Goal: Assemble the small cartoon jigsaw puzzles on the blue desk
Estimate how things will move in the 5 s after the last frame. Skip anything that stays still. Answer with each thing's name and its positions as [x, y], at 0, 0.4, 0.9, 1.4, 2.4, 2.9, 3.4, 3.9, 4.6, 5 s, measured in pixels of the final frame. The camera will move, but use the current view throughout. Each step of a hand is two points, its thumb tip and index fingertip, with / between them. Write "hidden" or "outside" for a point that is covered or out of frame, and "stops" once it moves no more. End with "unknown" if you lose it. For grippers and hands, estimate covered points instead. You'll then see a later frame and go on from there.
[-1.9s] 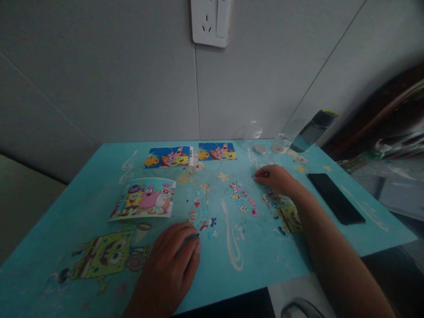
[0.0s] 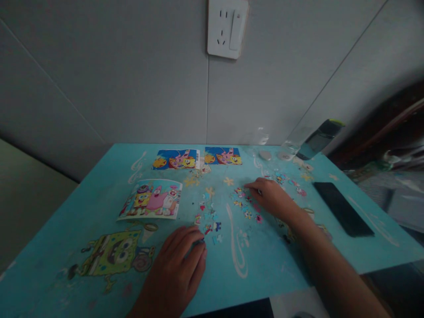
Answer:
small white and pink puzzle piece: hidden hidden hidden hidden [266, 179] [266, 177] [225, 209] [207, 229] [205, 236] [216, 215]
small red and white puzzle piece: hidden hidden hidden hidden hidden hidden [209, 229] [198, 239] [199, 243] [194, 236]
left hand: [201, 252]/[208, 247] [199, 252]/[206, 250] [200, 253]/[207, 249] [200, 252]/[207, 249] [200, 252]/[208, 249] [200, 253]/[207, 249] [204, 249]/[209, 234] [199, 244]/[200, 236] [206, 247]/[197, 245] [198, 241]/[193, 238]
right hand: [253, 190]/[244, 189] [271, 176]/[263, 172] [269, 180]/[269, 181] [275, 182]/[277, 182] [270, 184]/[267, 180] [269, 181]/[270, 182] [231, 209]/[229, 205] [210, 229]/[207, 226] [209, 236]/[202, 227] [220, 217]/[214, 215]

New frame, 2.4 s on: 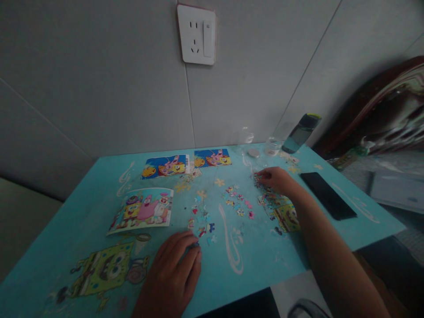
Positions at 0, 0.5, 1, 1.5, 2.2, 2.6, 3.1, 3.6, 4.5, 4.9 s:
small white and pink puzzle piece: [256, 176] [255, 174] [216, 210] [199, 231] [197, 238] [208, 217] [192, 216] [189, 232] [210, 226] [216, 212]
small red and white puzzle piece: hidden hidden [202, 231] [191, 243] [193, 247] [188, 240] [185, 233] [187, 238] hidden hidden
left hand: [196, 256]/[203, 251] [196, 256]/[202, 251] [198, 252]/[203, 236] [193, 247]/[194, 239] [200, 250]/[191, 249] [191, 245]/[186, 242] [181, 241]/[184, 233] [186, 247]/[189, 237] [193, 255]/[198, 252] [193, 255]/[198, 252]
right hand: [260, 180]/[257, 177] [258, 178]/[259, 178] [221, 209]/[220, 206] [202, 231]/[200, 229] [202, 238]/[194, 231] [212, 218]/[206, 217] [197, 217]/[192, 217] [192, 232]/[188, 233] [216, 230]/[206, 222] [220, 213]/[215, 214]

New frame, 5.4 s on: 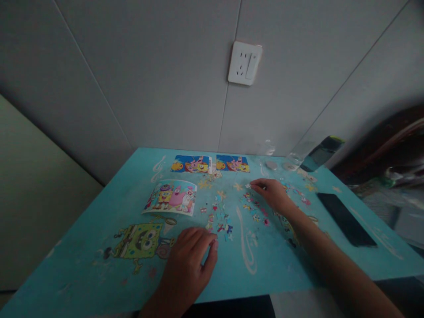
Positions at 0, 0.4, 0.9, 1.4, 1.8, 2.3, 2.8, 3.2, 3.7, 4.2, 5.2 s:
small yellow puzzle piece: hidden hidden hidden [283, 186] [281, 188] [278, 185] [255, 193] [253, 189] hidden hidden hidden
left hand: [213, 243]/[219, 242] [213, 243]/[218, 239] [209, 249]/[211, 238] [209, 250]/[212, 240] [210, 246]/[215, 239] stops
right hand: [253, 186]/[250, 187] [253, 184]/[250, 181] [292, 187]/[289, 186] [285, 189]/[283, 187] [286, 189]/[283, 189] [282, 184]/[279, 186] [261, 193]/[256, 193] [259, 189]/[254, 187] [277, 183]/[272, 181] [276, 187]/[272, 184] [270, 188]/[269, 187]

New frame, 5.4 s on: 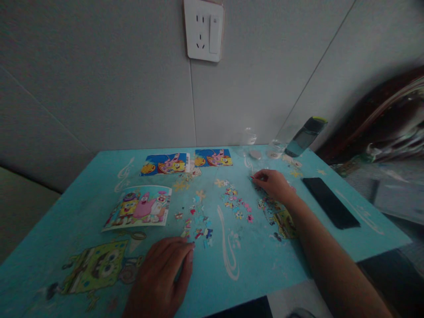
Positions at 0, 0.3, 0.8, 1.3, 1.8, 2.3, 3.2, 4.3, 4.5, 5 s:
small red and blue puzzle piece: [252, 178] [245, 182] [243, 188] [231, 194] [200, 248] [171, 234] [182, 232] [198, 236] [197, 236] hidden
small blue patterned puzzle piece: hidden hidden hidden hidden hidden hidden [250, 184] [219, 211] [219, 210] [210, 222]
left hand: [188, 258]/[194, 250] [189, 256]/[195, 249] [189, 256]/[196, 250] [189, 255]/[196, 250] [194, 255]/[201, 243] [172, 240]/[167, 231] [181, 245]/[180, 229] [193, 249]/[201, 242] [192, 250]/[200, 242] [197, 251]/[203, 238]
right hand: [254, 180]/[254, 179] [247, 182]/[247, 182] [246, 187]/[246, 189] [236, 196]/[231, 196] [205, 254]/[196, 236] [260, 179]/[257, 179] [250, 184]/[253, 186] [224, 210]/[219, 211] [226, 207]/[220, 205] [221, 225]/[208, 226]

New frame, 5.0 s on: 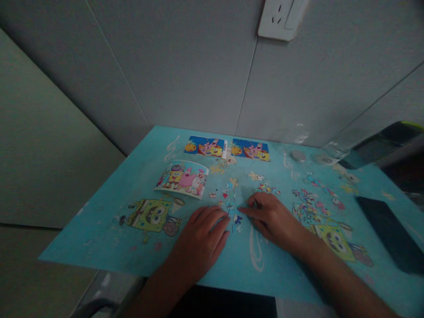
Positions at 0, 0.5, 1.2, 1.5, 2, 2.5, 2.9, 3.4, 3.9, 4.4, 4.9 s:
small blue patterned puzzle piece: [240, 210] [248, 201] [249, 203] [253, 195] [259, 177] hidden hidden hidden hidden hidden hidden
left hand: [227, 232]/[233, 222] [229, 235]/[238, 217] [224, 233]/[232, 221] [226, 233]/[234, 218] [226, 232]/[232, 214] [226, 233]/[232, 213] [224, 232]/[230, 212] [224, 232]/[231, 214] [224, 233]/[231, 217] [224, 234]/[231, 212] [224, 234]/[231, 216]
right hand: [251, 216]/[238, 213] [257, 203]/[249, 197] [253, 204]/[250, 200] [259, 194]/[258, 196] [263, 181]/[258, 179] [324, 183]/[325, 183] [317, 184]/[317, 183] [309, 183]/[306, 180] [302, 184]/[297, 180] [296, 179]/[289, 176] [290, 178]/[287, 175]

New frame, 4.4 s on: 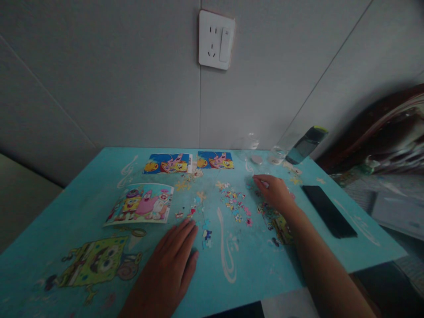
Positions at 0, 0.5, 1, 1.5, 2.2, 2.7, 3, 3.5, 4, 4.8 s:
small turquoise puzzle piece: hidden hidden hidden hidden [251, 185] [249, 188] [236, 192] [199, 215] [206, 206] hidden
left hand: [195, 255]/[200, 229] [195, 254]/[201, 232] [196, 254]/[202, 230] [195, 254]/[202, 231] [195, 254]/[202, 230] [195, 254]/[203, 231] [195, 254]/[203, 231] [192, 251]/[200, 230] [197, 255]/[204, 229] [180, 247]/[189, 233]
right hand: [256, 181]/[251, 179] [253, 181]/[251, 178] [253, 182]/[253, 180] [253, 182]/[255, 181] [252, 184]/[252, 184] [251, 188]/[251, 187] [237, 193]/[236, 194] [202, 216]/[199, 215] [211, 207]/[207, 206] [224, 196]/[223, 199]

